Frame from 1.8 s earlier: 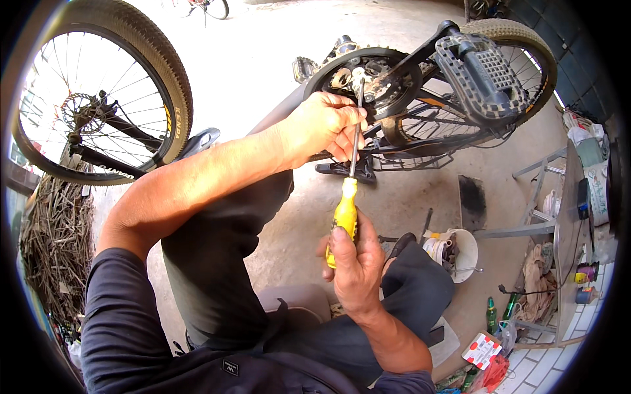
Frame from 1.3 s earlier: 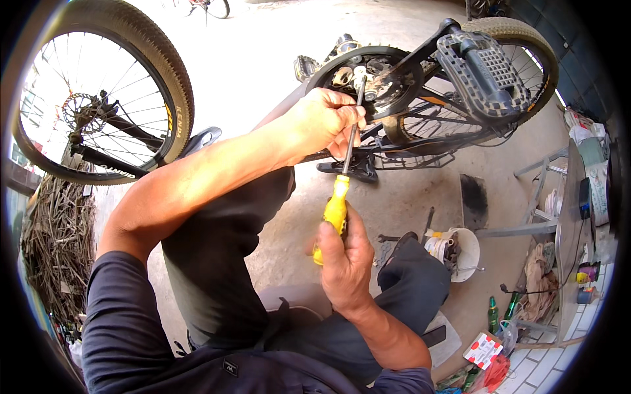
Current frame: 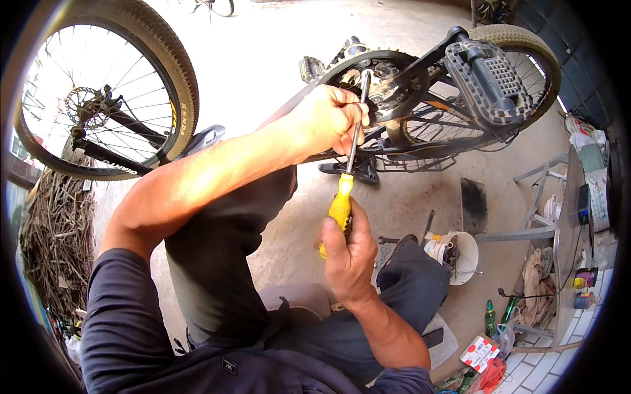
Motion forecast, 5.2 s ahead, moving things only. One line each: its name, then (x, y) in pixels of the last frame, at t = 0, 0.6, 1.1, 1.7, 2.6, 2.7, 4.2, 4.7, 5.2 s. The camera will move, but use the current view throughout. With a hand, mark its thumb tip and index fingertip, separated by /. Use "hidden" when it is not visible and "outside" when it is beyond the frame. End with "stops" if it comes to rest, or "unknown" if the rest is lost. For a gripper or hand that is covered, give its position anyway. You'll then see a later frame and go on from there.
yellow-handled screwdriver: (345, 185) (342, 187) (349, 185) (348, 189) (358, 187) (359, 186) (364, 187) (367, 190) (415, 177)
left hand: (369, 107)/(365, 128) (363, 110)/(362, 127) (356, 110)/(357, 129) (354, 120)/(354, 137) (354, 120)/(357, 137) (356, 119)/(358, 137) (358, 121)/(360, 135) (360, 120)/(363, 137) (375, 110)/(378, 124)
right hand: (325, 221)/(335, 199) (325, 221)/(335, 202) (346, 204)/(345, 187) (344, 205)/(346, 188) (353, 207)/(360, 189) (355, 206)/(362, 188) (361, 202)/(363, 188) (365, 205)/(364, 190) (426, 215)/(440, 184)

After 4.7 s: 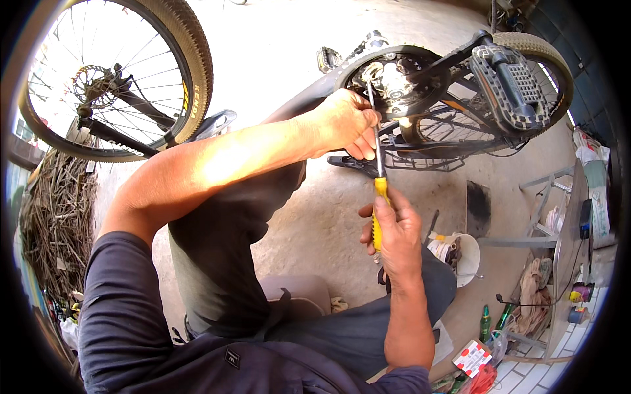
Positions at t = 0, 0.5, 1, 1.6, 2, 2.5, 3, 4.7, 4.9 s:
yellow-handled screwdriver: (381, 184) (431, 174) (422, 172) (443, 171) (448, 163) (448, 168) (338, 155) (472, 140) (493, 130)
left hand: (378, 114)/(379, 130) (394, 104)/(396, 119) (386, 98)/(391, 112) (380, 132)/(368, 149) (326, 98)/(318, 99) (330, 93)/(322, 84) (303, 74)/(301, 73) (349, 95)/(339, 90) (349, 94)/(339, 89)
right hand: (378, 199)/(377, 184) (440, 213)/(454, 183) (402, 195)/(435, 155) (408, 133)/(410, 123) (410, 128)/(412, 119) (406, 128)/(410, 115) (353, 104)/(363, 114) (423, 70)/(420, 89) (435, 64)/(420, 80)

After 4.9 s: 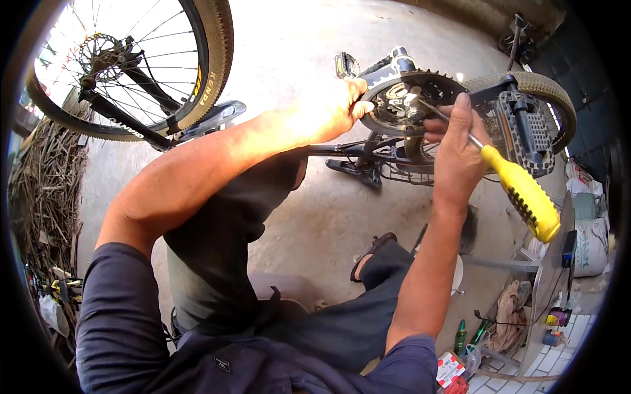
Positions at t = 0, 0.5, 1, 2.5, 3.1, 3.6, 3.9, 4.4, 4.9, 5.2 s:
yellow-handled screwdriver: (501, 166) (496, 164) (495, 171) (489, 121) (493, 119) (476, 138) (511, 140) (499, 137) stops
right hand: (461, 98)/(442, 108) (458, 100)/(440, 109) (448, 109)/(449, 105) (438, 92)/(438, 101) (440, 90)/(438, 99) (438, 108)/(434, 99) (454, 96)/(446, 101) (440, 95)/(434, 103) (449, 98)/(442, 102) (448, 96)/(441, 102)

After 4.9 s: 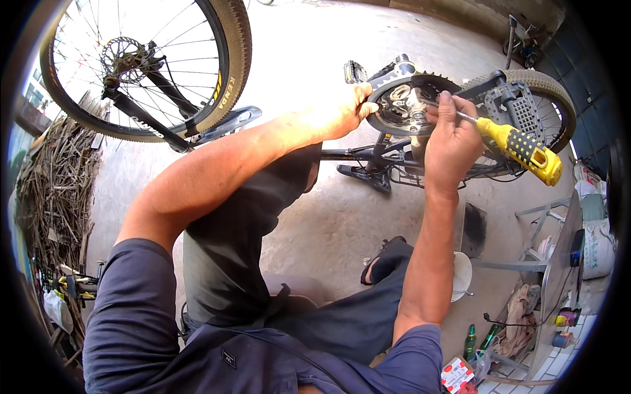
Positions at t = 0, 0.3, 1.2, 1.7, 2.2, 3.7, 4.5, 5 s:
yellow-handled screwdriver: (495, 131) (497, 127) (492, 121) (494, 124) (496, 129) (479, 116) (495, 146) (492, 159)
right hand: (445, 95)/(440, 101) (445, 94)/(439, 100) (439, 93)/(434, 100) (442, 94)/(437, 102) (445, 92)/(441, 100) (433, 89)/(433, 94) (450, 101)/(442, 103) (449, 107)/(443, 106)

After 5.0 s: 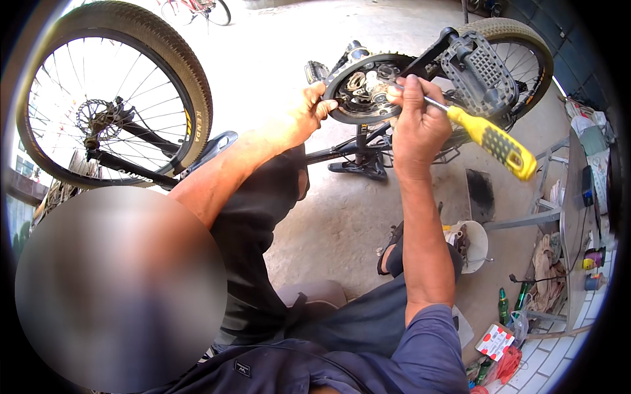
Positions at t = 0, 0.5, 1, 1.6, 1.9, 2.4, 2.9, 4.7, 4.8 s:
right hand: (408, 82)/(403, 82) (405, 85)/(401, 85) (411, 83)/(405, 82) (426, 81)/(414, 84) (424, 81)/(412, 83) (421, 83)/(409, 84) (415, 84)/(407, 84) (410, 81)/(403, 80) (406, 83)/(400, 83)

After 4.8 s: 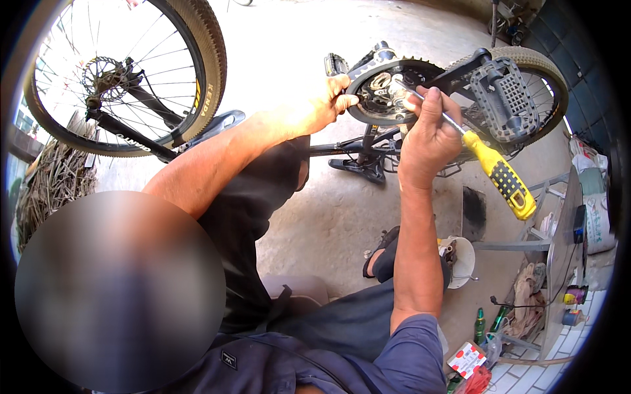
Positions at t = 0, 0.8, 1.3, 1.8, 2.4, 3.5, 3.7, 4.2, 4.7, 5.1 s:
yellow-handled screwdriver: (478, 147) (481, 145) (481, 93) (481, 91) (462, 79) (479, 95) (485, 99) (491, 110) (438, 114) (488, 122)
right hand: (431, 93)/(424, 91) (437, 92)/(427, 92) (426, 71)/(423, 79) (422, 73)/(417, 82) (413, 69)/(417, 78) (422, 72)/(421, 80) (423, 73)/(420, 81) (433, 81)/(430, 88) (403, 88)/(406, 89) (429, 86)/(428, 83)

